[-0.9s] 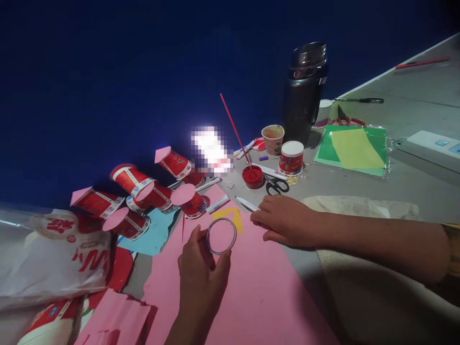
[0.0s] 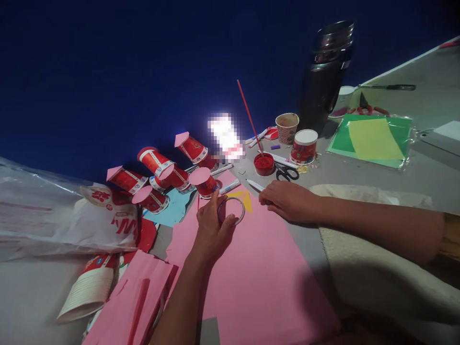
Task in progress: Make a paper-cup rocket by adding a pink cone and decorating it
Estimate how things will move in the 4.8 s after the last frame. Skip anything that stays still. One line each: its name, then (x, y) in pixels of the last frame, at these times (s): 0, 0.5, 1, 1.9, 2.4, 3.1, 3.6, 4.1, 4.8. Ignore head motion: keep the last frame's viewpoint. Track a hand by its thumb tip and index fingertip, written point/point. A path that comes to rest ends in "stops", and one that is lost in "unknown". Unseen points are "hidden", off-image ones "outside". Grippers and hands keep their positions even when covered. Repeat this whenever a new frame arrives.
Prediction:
white marker with blue end: (258, 188) (259, 185) (266, 185) (266, 193) stops
left hand: (232, 214)/(220, 190) (234, 212)/(224, 188) (234, 213)/(225, 189) (232, 214)/(225, 189) (234, 217)/(227, 193) (235, 223)/(228, 196) stops
right hand: (268, 207)/(263, 205) (269, 205)/(261, 199) (273, 216)/(262, 198) (272, 210)/(264, 204) stops

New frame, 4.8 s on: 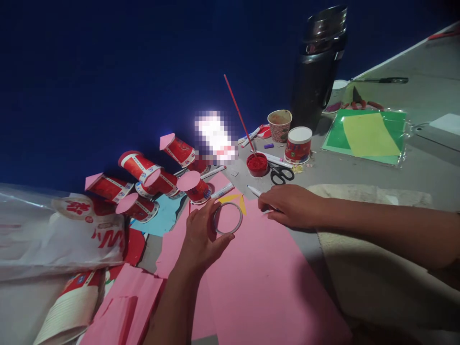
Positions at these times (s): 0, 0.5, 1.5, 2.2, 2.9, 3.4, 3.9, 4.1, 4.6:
metal ring (bangle): (228, 218) (223, 224) (229, 214) (204, 239) (200, 241) (200, 243) stops
white marker with blue end: (260, 196) (259, 198) (262, 188) (215, 205) (210, 215) (212, 211) (210, 206) (211, 208) (213, 219)
left hand: (231, 232)/(218, 202) (227, 231)/(222, 222) (229, 235)/(235, 231) (231, 246)/(237, 246) (235, 250)/(237, 246) (235, 251)/(237, 246) (236, 255)/(235, 253) (236, 255)/(234, 254) (233, 252)/(232, 258)
right hand: (268, 214)/(261, 210) (268, 214)/(263, 211) (264, 205)/(251, 199) (218, 202)/(220, 202) (214, 213)/(214, 212) (215, 211)/(225, 206) (214, 208)/(223, 207) (213, 207)/(225, 208) (213, 207)/(223, 212)

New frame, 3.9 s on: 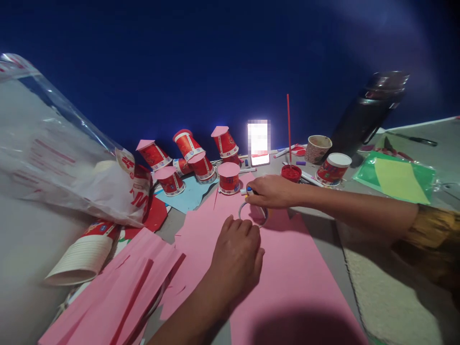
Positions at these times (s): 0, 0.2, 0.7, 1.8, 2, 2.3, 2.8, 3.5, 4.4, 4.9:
metal ring (bangle): (253, 214) (253, 215) (253, 214) (251, 211) (212, 204) (196, 213) stops
white marker with blue end: (251, 193) (252, 195) (253, 205) (306, 186) (303, 190) (287, 196) (291, 196) stops
large pink paper sheet: (279, 278) (279, 278) (279, 278) (279, 278) (279, 278) (279, 278) (269, 267) (258, 245) (248, 245) (255, 270)
black-handled scissors: (305, 181) (305, 181) (305, 181) (305, 181) (305, 181) (305, 181) (305, 181) (305, 181) (306, 181) (315, 184)
left hand: (259, 248)/(258, 245) (259, 247)/(257, 246) (258, 243)/(256, 249) (251, 217)/(238, 187) (222, 208)/(207, 188) (226, 229)/(214, 223) (229, 233)/(218, 227) (230, 213)/(216, 205) (225, 212)/(221, 206) (233, 219)/(230, 208)
right hand: (248, 197)/(255, 200) (247, 197)/(257, 201) (248, 197)/(256, 204) (304, 184)/(298, 187) (299, 198)/(289, 196) (296, 223)/(287, 214) (299, 214)/(296, 216) (292, 212)/(292, 209) (304, 189)/(307, 187) (316, 197)/(321, 195)

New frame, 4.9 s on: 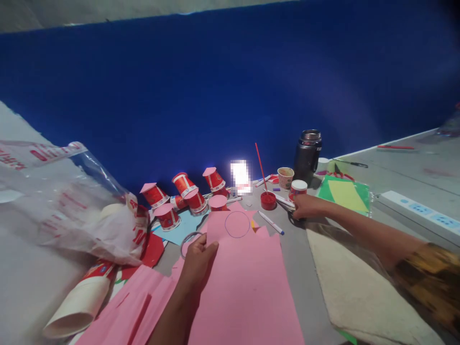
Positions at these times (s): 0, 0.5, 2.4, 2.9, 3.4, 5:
large pink paper sheet: (243, 283) (249, 273) (246, 254) (251, 256) (257, 266) (264, 259)
black-handled scissors: (289, 206) (286, 207) hidden (274, 229) hidden (261, 216)
left hand: (223, 241)/(222, 234) (222, 237)/(220, 230) (221, 239)/(215, 233) (230, 238)/(225, 230) (226, 236)/(230, 234) (235, 240)/(233, 236)

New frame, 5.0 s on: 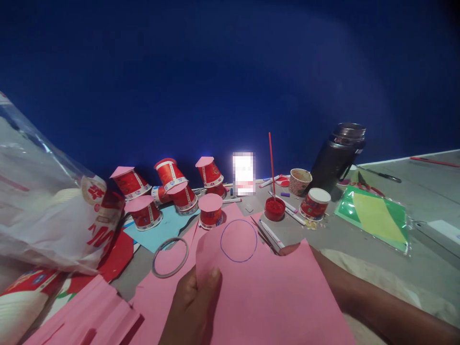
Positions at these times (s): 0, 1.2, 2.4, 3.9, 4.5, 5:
large pink paper sheet: (262, 297) hidden (254, 301) (239, 315) (242, 294) (241, 344)
black-handled scissors: (267, 238) (264, 239) (274, 257) (286, 250) (296, 245) (297, 235)
right hand: (280, 282)/(302, 276) (285, 290)/(301, 281) (278, 289)/(294, 291) (284, 268)/(292, 274) (284, 272)/(291, 268) (295, 248)/(285, 248)

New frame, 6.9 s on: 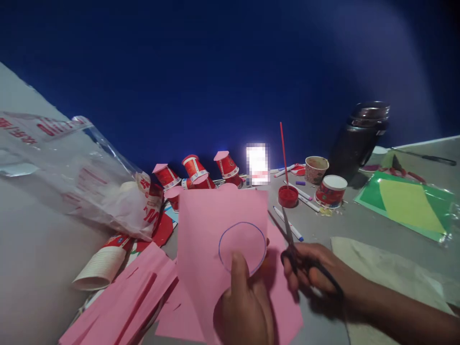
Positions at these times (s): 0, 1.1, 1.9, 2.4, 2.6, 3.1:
large pink paper sheet: hidden (213, 256) (211, 256) (206, 262) stops
black-handled scissors: (293, 253) (283, 256) (284, 257) (284, 261) (284, 264) (284, 269)
right hand: (293, 278)/(287, 276) (285, 269)/(288, 290) (282, 274)/(294, 292) (287, 278)/(299, 299) (284, 280)/(300, 301) (284, 283)/(301, 302)

